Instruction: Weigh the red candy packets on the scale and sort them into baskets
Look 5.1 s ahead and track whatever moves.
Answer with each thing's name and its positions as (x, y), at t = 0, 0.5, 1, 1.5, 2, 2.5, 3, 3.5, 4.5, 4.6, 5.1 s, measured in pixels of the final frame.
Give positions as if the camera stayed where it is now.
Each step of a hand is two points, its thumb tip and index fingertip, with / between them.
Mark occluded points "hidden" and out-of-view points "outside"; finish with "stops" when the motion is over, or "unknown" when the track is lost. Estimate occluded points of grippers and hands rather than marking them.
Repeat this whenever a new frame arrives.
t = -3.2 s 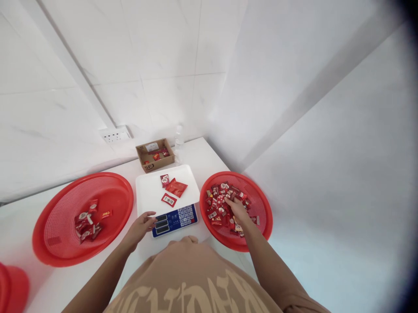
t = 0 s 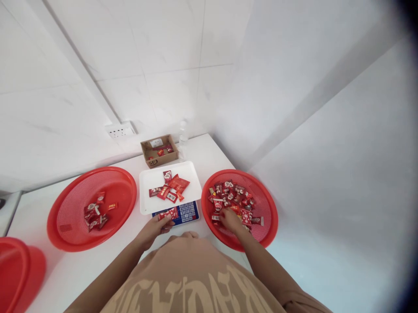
red plastic mesh basket: (92, 209) (92, 209) (92, 209) (92, 209) (92, 209) (87, 217) (38, 284) outside stops
red plastic mesh basket: (14, 276) (14, 276) (14, 276) (14, 276) (14, 276) (14, 276) (14, 276) (51, 242) (99, 198) stops
red candy packet with white dots: (168, 214) (172, 216) (176, 216) (143, 230) (165, 228) (220, 206) hidden hidden hidden hidden hidden
handful of red candy packets: (167, 193) (167, 193) (167, 193) (167, 193) (167, 193) (167, 193) (167, 193) (167, 193) (171, 186) (172, 185) (163, 177)
small red candy packet: hidden hidden (229, 190) (177, 201) (140, 222) stops
left hand: (171, 214)/(171, 221) (176, 214)/(176, 222) (180, 215)/(179, 221) (145, 231)/(149, 232) (167, 234)/(167, 227) (117, 222)/(112, 212) (34, 249)/(27, 233) unknown
right hand: (221, 216)/(219, 217) (213, 202)/(213, 195) (224, 191)/(221, 187) (188, 193)/(187, 187) (169, 227)/(166, 221) (216, 204)/(219, 195) (210, 205)/(211, 196) (205, 205)/(206, 197) (171, 192)/(173, 182) (173, 190)/(174, 182) (159, 181)/(160, 175)

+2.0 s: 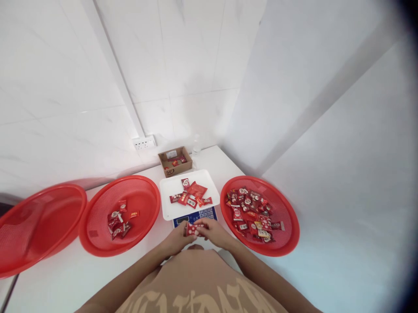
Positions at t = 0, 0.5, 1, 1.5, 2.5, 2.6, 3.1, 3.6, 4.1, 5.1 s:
red plastic mesh basket: (120, 216) (122, 217) (88, 277) (56, 294) stops
red plastic mesh basket: (39, 229) (39, 229) (39, 229) (100, 210) (127, 202) (127, 202) (127, 202) (127, 202) (126, 204) (124, 221)
red candy packet with white dots: (193, 230) (240, 210) hidden hidden hidden hidden hidden hidden hidden hidden
handful of red candy packets: (188, 199) (188, 199) (188, 199) (188, 199) (190, 191) (191, 191) (184, 182) (122, 230) stops
left hand: (197, 234)/(193, 229) (143, 227)/(136, 217) (65, 253)/(59, 237) unknown
right hand: (197, 227)/(193, 223) (237, 207)/(238, 200) (231, 208)/(231, 201) (226, 209)/(226, 202) (191, 198)/(192, 188) (193, 196)/(193, 188) (182, 185)/(182, 181) (189, 188)/(193, 179) (174, 200)/(178, 188) (154, 188)/(152, 186)

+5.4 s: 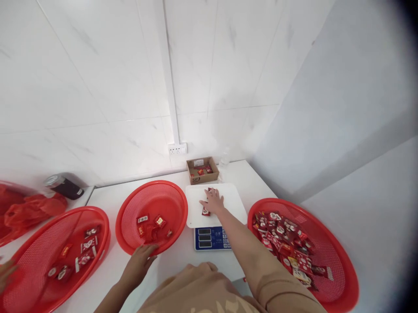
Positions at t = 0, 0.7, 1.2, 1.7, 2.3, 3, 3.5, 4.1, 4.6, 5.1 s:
dark red candy packet with white logo: (210, 192) (215, 204) (153, 204) stops
few red patterned candy packets: hidden hidden hidden (270, 237) (270, 222) (224, 203) stops
bunch of red candy packets: hidden hidden hidden hidden hidden hidden (267, 246) (252, 215) (216, 213) (234, 219)
yellow candy packet: hidden hidden hidden hidden hidden hidden hidden (246, 224) (202, 222) (194, 221)
left hand: (155, 254)/(159, 247) (157, 250)/(160, 243) (162, 242)/(162, 237) (181, 228)/(177, 214) (193, 227)/(192, 216) (189, 234)/(189, 223) (196, 232)/(195, 223) (217, 229)/(213, 216) (205, 220)/(202, 214) (200, 227)/(198, 219)
right hand: (199, 202)/(204, 191) (213, 202)/(209, 200) (220, 204)/(220, 193) (262, 240)/(268, 227) (269, 221)/(272, 219) (276, 235)/(282, 227) (269, 248)/(268, 236) (248, 218)/(249, 207) (215, 219)/(213, 210) (239, 217)/(238, 212)

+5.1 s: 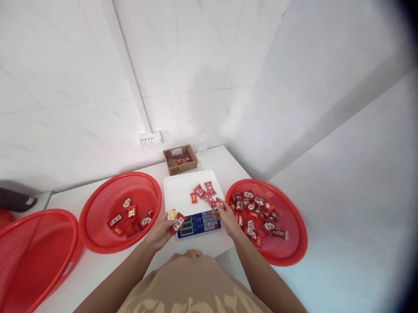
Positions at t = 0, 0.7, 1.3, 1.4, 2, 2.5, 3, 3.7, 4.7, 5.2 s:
bunch of red candy packets: (213, 204) (206, 202) (202, 202) stops
yellow candy packet: (172, 215) (178, 222) (187, 225) (186, 225) (193, 224) (197, 225) (181, 228) (180, 231) hidden hidden
red candy packet with white label: (178, 223) (185, 232) (216, 221) (236, 217) hidden hidden hidden hidden hidden hidden
dark red candy packet: hidden hidden hidden hidden hidden (272, 196) (203, 190) (188, 197) stops
left hand: (178, 220)/(176, 212) (184, 229)/(184, 219) (193, 223)/(192, 222) (192, 221)/(191, 221) (199, 220)/(196, 222) (202, 221)/(199, 222) (186, 225)/(184, 224) (185, 230)/(184, 227) (157, 223)/(156, 216) (102, 234)/(82, 226)
right hand: (215, 202)/(215, 197) (206, 207)/(212, 195) (220, 219)/(218, 214) (238, 215)/(236, 210) (250, 213)/(252, 204) (251, 200)/(251, 196) (207, 200)/(205, 189) (209, 199)/(210, 193) (252, 213)/(256, 206) (229, 218)/(232, 208)

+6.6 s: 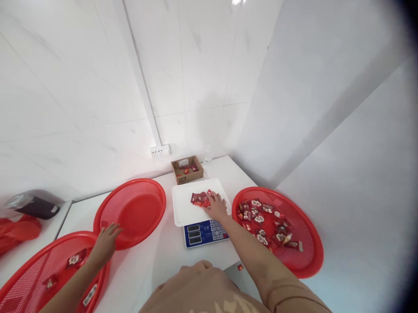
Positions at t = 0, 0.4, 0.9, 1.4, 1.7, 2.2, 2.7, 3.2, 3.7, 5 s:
red plastic mesh basket: (131, 213) (132, 213) (137, 220) stops
few red patterned candy packets: (205, 199) (207, 196) (198, 188) (139, 224) stops
bunch of red candy packets: (209, 203) (209, 198) (202, 192) hidden hidden hidden hidden hidden hidden hidden
dark red candy packet: (196, 198) (196, 198) (196, 198) (196, 198) (196, 198) (188, 200) (159, 195) (147, 215) stops
three dark red candy packets: hidden hidden hidden hidden hidden hidden hidden hidden (258, 220) (264, 214)
left hand: (112, 241)/(124, 231) (158, 234)/(158, 221) (147, 252)/(154, 241) (150, 257)/(156, 248) (150, 257)/(156, 248) (151, 256)/(156, 247) (152, 255)/(157, 247) (159, 245)/(161, 237) (172, 227)/(169, 216) (185, 231)/(184, 221)
right hand: (205, 208)/(207, 194) (210, 201)/(207, 194) (197, 189)/(197, 189) (180, 191)/(184, 183) (195, 193)/(200, 187) (193, 205)/(192, 201) (168, 194)/(170, 187) (253, 211)/(257, 206) (253, 222)/(257, 212) (261, 204)/(263, 203)

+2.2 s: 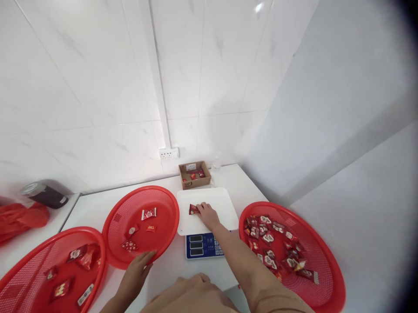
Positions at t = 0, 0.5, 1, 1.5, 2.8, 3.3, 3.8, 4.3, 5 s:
dark red candy packet: (194, 209) (164, 198) (149, 217) stops
three dark red candy packets: hidden hidden hidden (265, 237) (273, 233) (204, 208) stops
left hand: (150, 262)/(156, 253) (151, 262)/(157, 253) (159, 251)/(162, 242) (175, 234)/(172, 221) (188, 240)/(187, 229) (172, 247)/(172, 235) stops
right hand: (197, 212)/(196, 208) (174, 199)/(176, 192) (262, 228)/(267, 222) (261, 239)/(266, 229) (272, 221)/(275, 220) (232, 205)/(232, 202) unknown

